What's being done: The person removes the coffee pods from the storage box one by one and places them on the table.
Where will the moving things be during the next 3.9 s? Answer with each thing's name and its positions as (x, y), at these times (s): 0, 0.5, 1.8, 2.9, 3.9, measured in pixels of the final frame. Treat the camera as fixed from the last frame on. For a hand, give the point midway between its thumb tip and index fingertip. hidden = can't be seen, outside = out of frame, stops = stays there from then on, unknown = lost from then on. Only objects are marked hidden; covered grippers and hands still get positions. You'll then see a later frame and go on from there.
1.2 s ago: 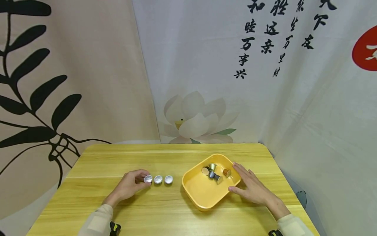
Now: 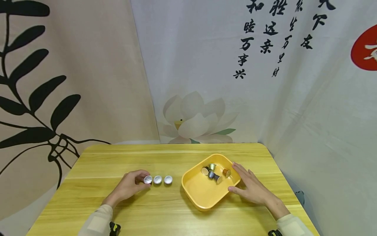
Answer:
left hand: (148, 181) (146, 178) (160, 165) (197, 169) (217, 177)

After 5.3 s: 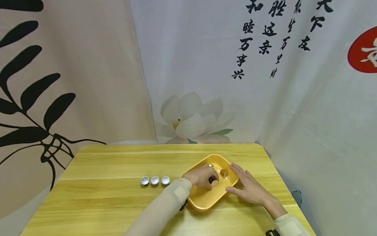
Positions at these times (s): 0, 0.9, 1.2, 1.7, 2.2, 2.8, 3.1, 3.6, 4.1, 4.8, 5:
dark coffee pod: (213, 181) (216, 176) (215, 174) (206, 171) (195, 170) (179, 168) (173, 168) (156, 170) (142, 174) (134, 177) (133, 178)
left hand: (212, 185) (216, 179) (214, 177) (206, 174) (194, 173) (178, 171) (172, 170) (156, 171) (142, 174) (134, 178) (133, 179)

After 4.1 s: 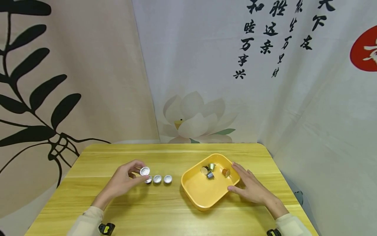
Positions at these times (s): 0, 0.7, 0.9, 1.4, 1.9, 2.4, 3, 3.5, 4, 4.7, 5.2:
dark coffee pod: (145, 172) (136, 175) (136, 176) (136, 178) stops
left hand: (145, 172) (137, 176) (136, 178) (136, 180) (137, 180) (137, 181) (138, 181) (135, 177) (139, 169) (172, 169) (195, 170)

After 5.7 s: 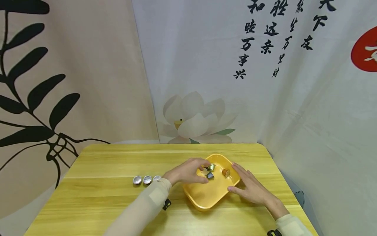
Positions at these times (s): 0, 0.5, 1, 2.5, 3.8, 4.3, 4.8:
blue coffee pod: (210, 176) (210, 176) (210, 175) (211, 180) (183, 171) (175, 177) (166, 184)
left hand: (206, 173) (209, 175) (210, 176) (210, 182) (183, 175) (175, 179) (167, 185)

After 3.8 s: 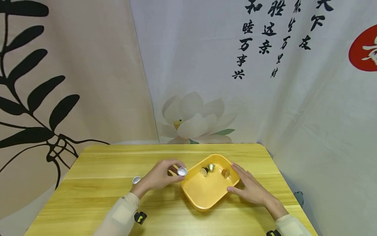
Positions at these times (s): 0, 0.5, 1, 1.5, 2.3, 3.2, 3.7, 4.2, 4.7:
blue coffee pod: (182, 172) (174, 177) (165, 184) (165, 188) (166, 191) stops
left hand: (182, 175) (174, 179) (166, 185) (164, 190) (166, 194) (166, 193) (165, 193) (159, 187) (170, 180)

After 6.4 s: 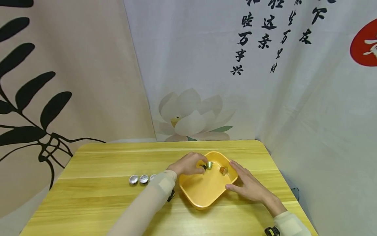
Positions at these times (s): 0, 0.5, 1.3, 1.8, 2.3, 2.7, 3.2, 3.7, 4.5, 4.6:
black coffee pod: (203, 168) (204, 167) (202, 168) (202, 169) (203, 164) (203, 161) (201, 161) (193, 163) (175, 170) (173, 172)
left hand: (203, 167) (203, 169) (202, 171) (202, 172) (203, 166) (204, 163) (201, 163) (194, 165) (175, 173) (173, 174)

